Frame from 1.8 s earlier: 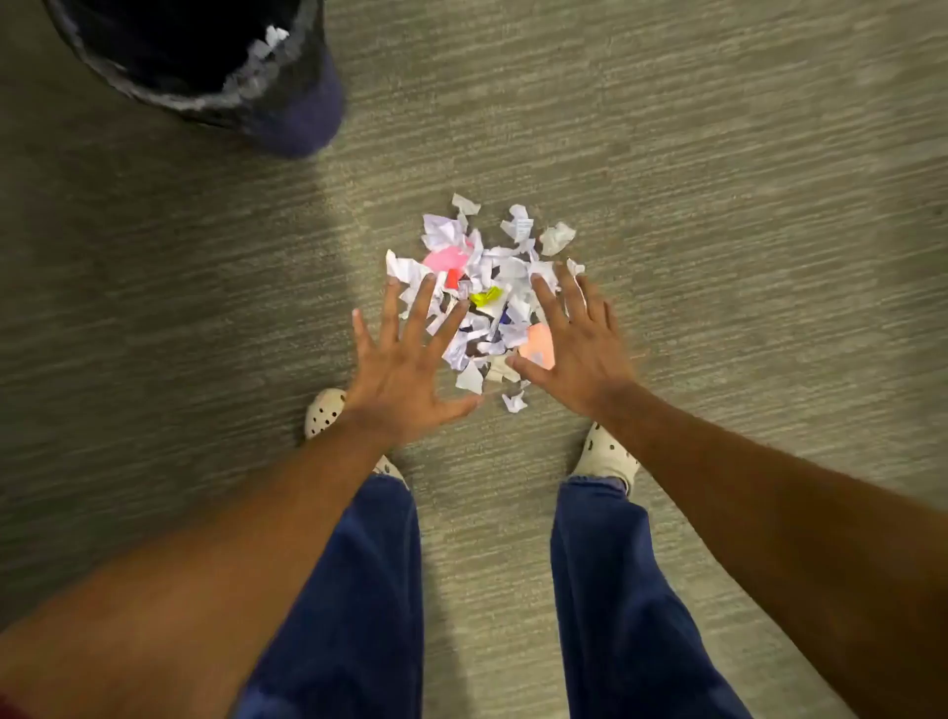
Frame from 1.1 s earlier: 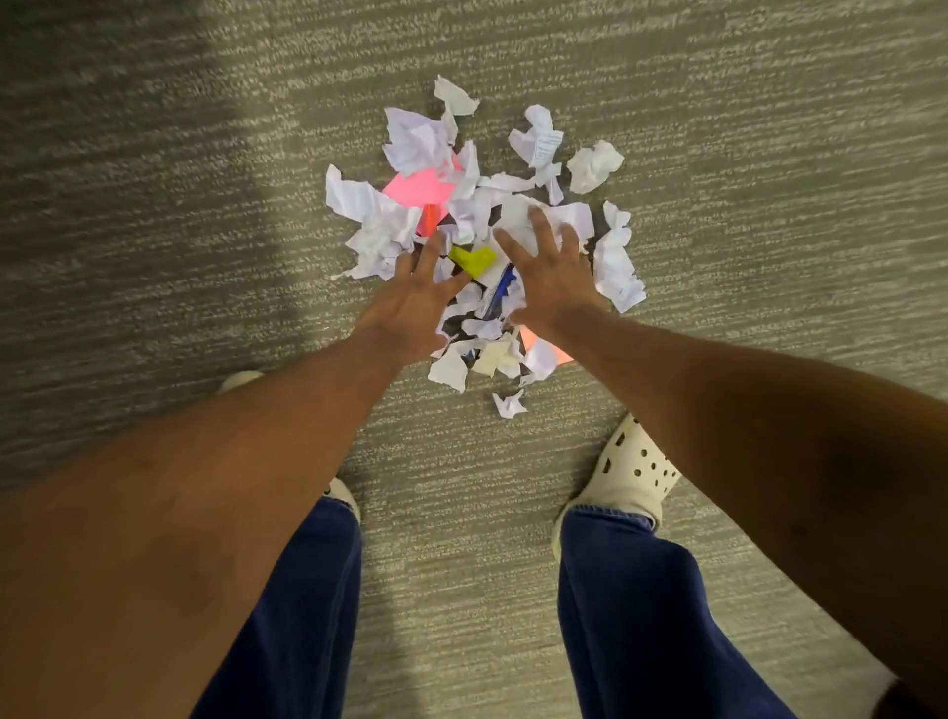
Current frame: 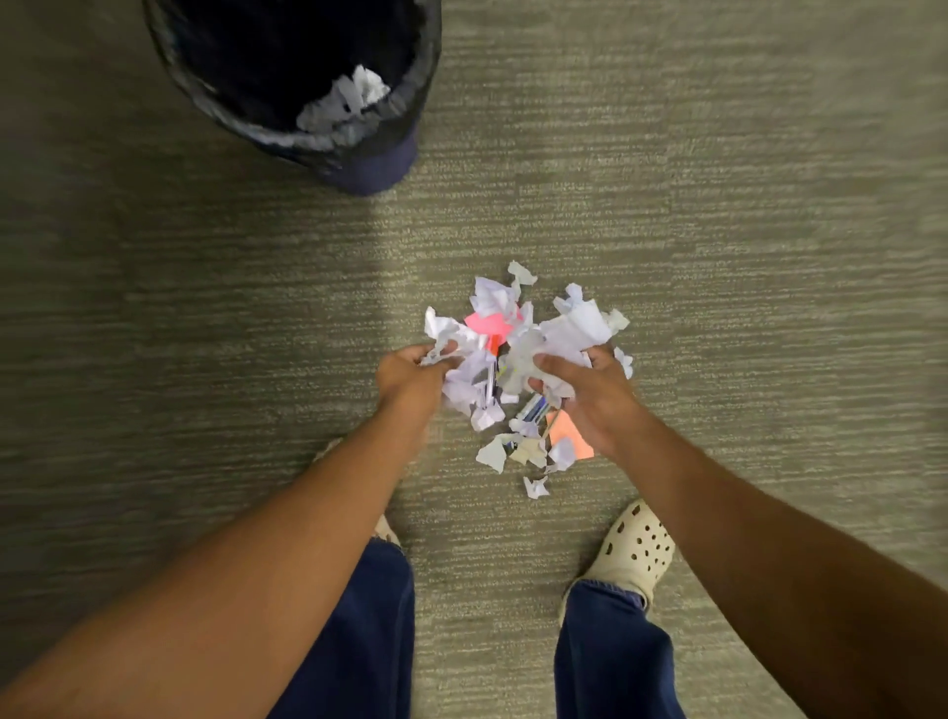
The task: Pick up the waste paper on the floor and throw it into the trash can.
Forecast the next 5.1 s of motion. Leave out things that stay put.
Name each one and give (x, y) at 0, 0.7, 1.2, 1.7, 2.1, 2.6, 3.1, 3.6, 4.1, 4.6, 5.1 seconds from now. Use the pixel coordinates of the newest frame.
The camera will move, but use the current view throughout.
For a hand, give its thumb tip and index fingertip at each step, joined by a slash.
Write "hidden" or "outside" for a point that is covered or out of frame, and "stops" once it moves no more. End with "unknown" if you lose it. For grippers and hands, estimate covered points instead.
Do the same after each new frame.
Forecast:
bunch of crumpled white paper scraps: (464, 374) outside hidden hidden hidden hidden hidden hidden hidden hidden hidden
bunch of crumpled white paper scraps: (557, 344) outside hidden hidden hidden hidden hidden hidden hidden hidden hidden
bunch of crumpled white paper scraps: (446, 331) (446, 331) (446, 331) (446, 331) (457, 353) (464, 367) (423, 329) (269, 44) (258, 36) hidden hidden
bunch of crumpled white paper scraps: (499, 301) (499, 301) (499, 301) (499, 301) (516, 320) (529, 336) (527, 319) outside (305, 50) hidden hidden
left hand: (458, 361)/(454, 350) outside (309, 182)/(318, 185) (471, 413)/(477, 324) (452, 383)/(455, 347) (449, 378)/(448, 370) (423, 345)/(406, 342) (266, 50)/(239, 51) outside (448, 347)/(443, 323) (466, 423)/(465, 387)
right hand: (535, 363)/(541, 342) outside (490, 168)/(485, 188) (504, 381)/(487, 293) (504, 383)/(504, 313) (533, 347)/(527, 333) (504, 336)/(507, 325) (331, 6)/(355, 5) outside (569, 303)/(558, 284) (514, 340)/(487, 323)

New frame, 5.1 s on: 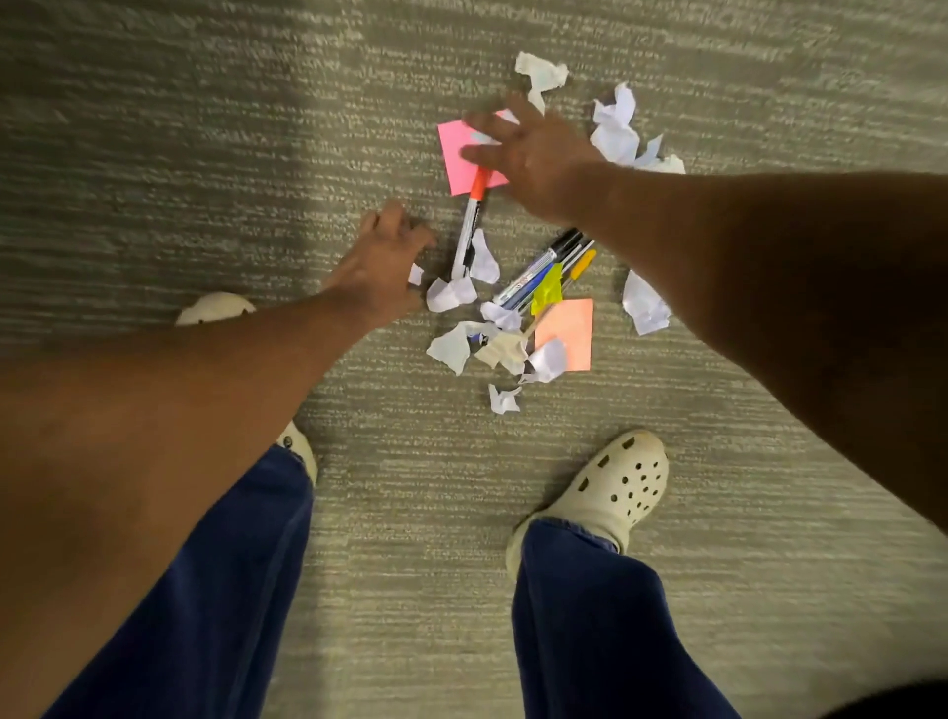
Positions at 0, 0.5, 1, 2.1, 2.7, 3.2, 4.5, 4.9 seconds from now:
small bunch of white paper scraps: (450, 338) (450, 338) (466, 314) (455, 283) hidden hidden hidden hidden
bunch of crumpled white paper scraps: (628, 138) (628, 138) (640, 210) (647, 287) hidden hidden hidden hidden
bunch of yellow and cream paper scraps: (520, 320) (520, 320) (520, 320) (520, 320) (520, 320) (520, 320) (550, 307) (533, 339)
small bunch of white paper scraps: hidden hidden hidden hidden (653, 203) (653, 203) (647, 270) (683, 317)
left hand: (419, 303)/(424, 250) (486, 347)/(503, 263) (467, 335)/(471, 286) (476, 299)/(465, 290) unknown
right hand: (511, 183)/(472, 149) (539, 186)/(515, 85) (643, 172)/(636, 166) (623, 292)/(628, 272) unknown

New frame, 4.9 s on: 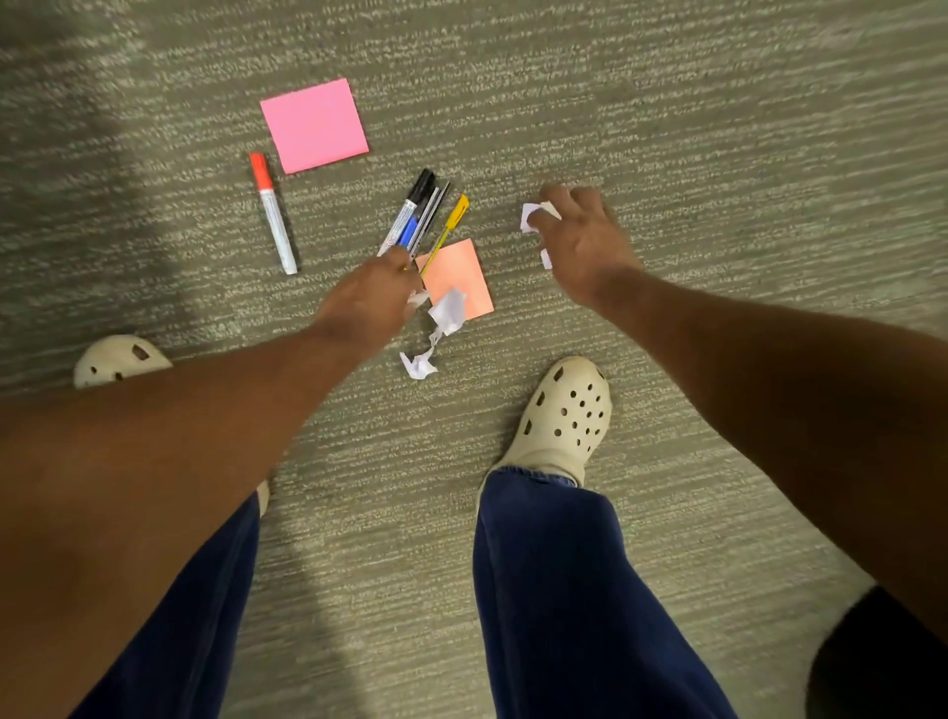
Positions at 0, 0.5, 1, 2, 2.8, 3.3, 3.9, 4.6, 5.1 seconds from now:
bunch of yellow and cream paper scraps: (416, 293) (442, 329) (440, 321) outside outside stops
small bunch of white paper scraps: (538, 224) (532, 254) (535, 283) hidden hidden hidden hidden hidden hidden
small twisted white paper scrap: hidden hidden hidden (359, 170) (359, 170) (359, 170) (362, 174) (366, 178) (237, 206)
small bunch of white paper scraps: (440, 325) (440, 325) (440, 325) (440, 325) (440, 325) (440, 325) (435, 321) (438, 302) (359, 202)
left hand: (406, 303)/(410, 285) (440, 368)/(446, 344) (427, 335)/(434, 314) unknown
right hand: (561, 243)/(537, 217) (569, 260)/(528, 230) (534, 286)/(537, 263) unknown

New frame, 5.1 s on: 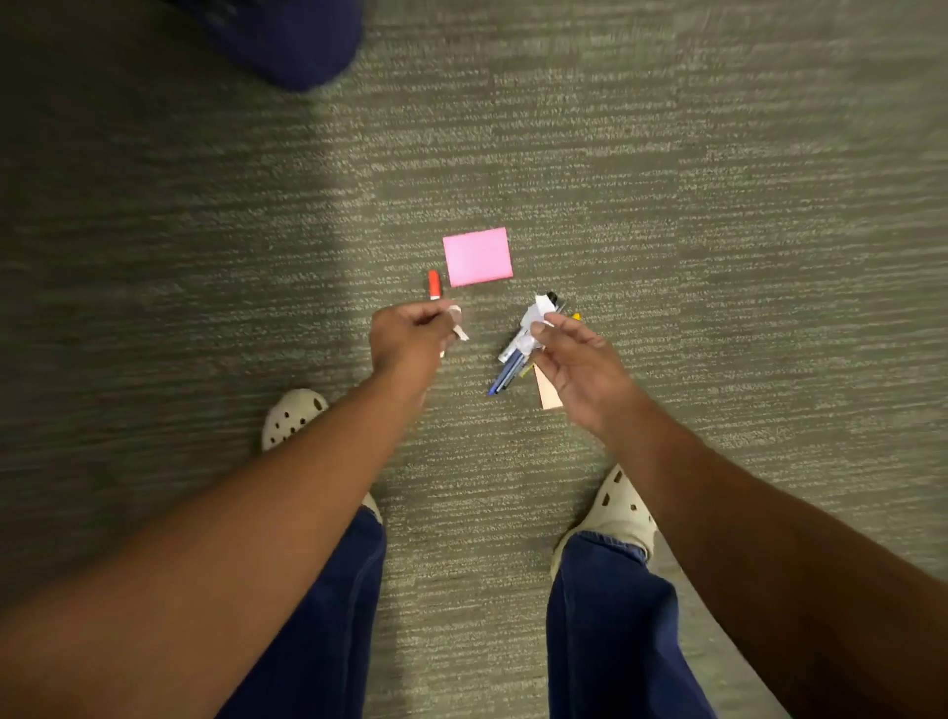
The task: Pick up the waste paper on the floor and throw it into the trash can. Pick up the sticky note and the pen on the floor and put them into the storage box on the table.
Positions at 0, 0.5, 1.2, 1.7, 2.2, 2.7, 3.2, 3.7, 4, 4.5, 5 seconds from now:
pink sticky note pad: (478, 256) (478, 256) (478, 256) (478, 256) (489, 266) (495, 298) (496, 363) (454, 348) (425, 362) (425, 361) (410, 356)
orange sticky note pad: (550, 388) (550, 388) (550, 388) (560, 373) (553, 378) (548, 378) (570, 382) (481, 362) (451, 375) (451, 374) (439, 368)
yellow pen: (575, 317) (575, 317) (575, 317) (575, 317) (575, 317) (575, 317) (575, 317) (575, 317) (575, 317) (558, 347) (523, 345)
blue pen: (507, 372) (507, 372) (507, 372) (507, 372) (507, 372) (507, 372) (507, 372) (507, 372) (507, 372) (507, 372) (510, 351)
small twisted white paper scrap: (456, 322) outside hidden hidden hidden hidden hidden hidden hidden hidden hidden
small bunch of white paper scraps: (532, 325) outside hidden hidden hidden hidden hidden hidden hidden hidden hidden
left hand: (454, 318)/(452, 309) outside (274, 157)/(287, 151) (462, 325)/(468, 320) (474, 283)/(471, 230) (489, 296)/(480, 283) (482, 363)/(485, 350) (479, 379)/(471, 365) (449, 392)/(434, 376) (449, 391)/(435, 375) (435, 384)/(423, 370)
right hand: (535, 333)/(546, 320) outside (479, 62)/(486, 58) (553, 388)/(580, 374) (556, 389)/(575, 386) (536, 376)/(570, 379) (567, 394)/(582, 391) (498, 365)/(499, 382) (552, 347)/(559, 358) (549, 352)/(547, 363) (502, 360)/(518, 362)

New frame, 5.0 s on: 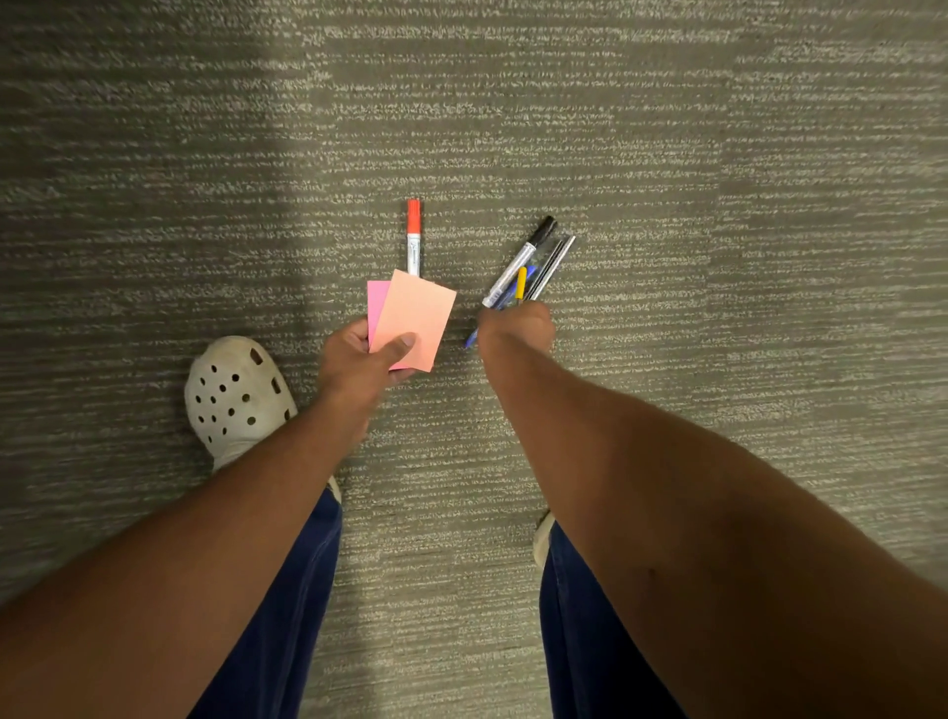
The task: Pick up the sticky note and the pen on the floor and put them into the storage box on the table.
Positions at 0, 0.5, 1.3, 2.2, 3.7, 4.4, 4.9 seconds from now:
pink sticky note pad: (378, 302) (348, 304) hidden hidden hidden hidden hidden
orange sticky note pad: (413, 320) (395, 329) hidden hidden hidden hidden hidden
yellow pen: (520, 295) (563, 303) hidden hidden hidden hidden hidden
blue pen: (504, 302) (563, 285) hidden hidden hidden hidden hidden
left hand: (408, 340)/(394, 321) (395, 358)/(381, 331) unknown
right hand: (493, 312)/(511, 316) (546, 302)/(524, 326) unknown

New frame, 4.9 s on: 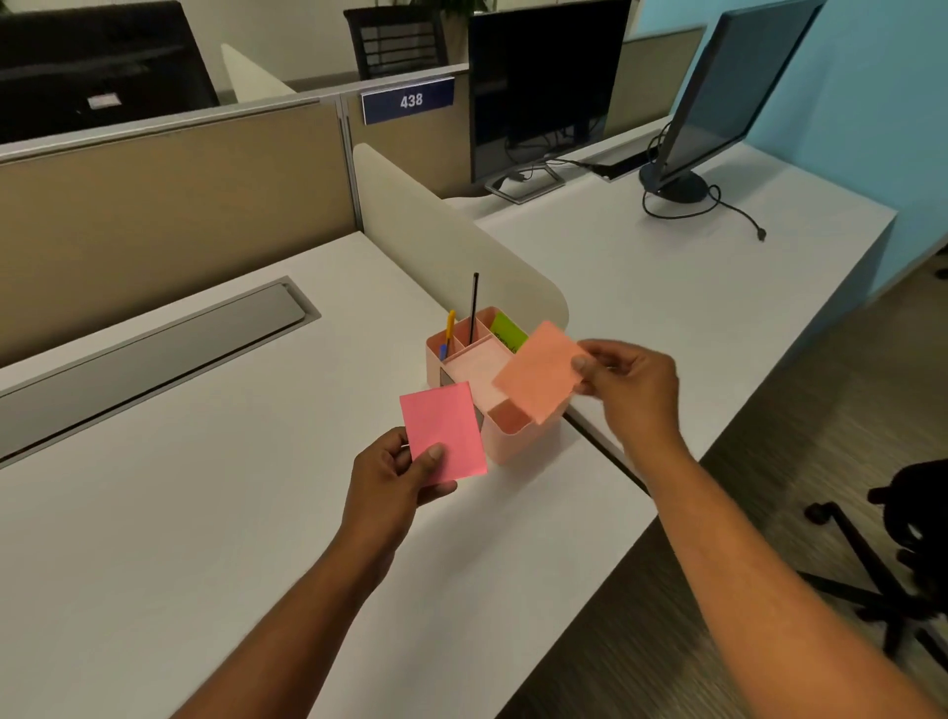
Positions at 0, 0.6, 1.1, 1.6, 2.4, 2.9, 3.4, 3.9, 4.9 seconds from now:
pink sticky note pad: (444, 431) (440, 439) (493, 447) (560, 351) (536, 388) (536, 388) hidden hidden hidden
left hand: (436, 446)/(436, 430) (433, 452)/(432, 436) (479, 459)/(477, 440) (453, 468)/(459, 447) (336, 584)/(350, 555) outside unknown
right hand: (576, 363)/(580, 347) (562, 369)/(568, 360) (518, 416)/(515, 392) (589, 343)/(596, 328) (573, 430)/(590, 398) outside unknown

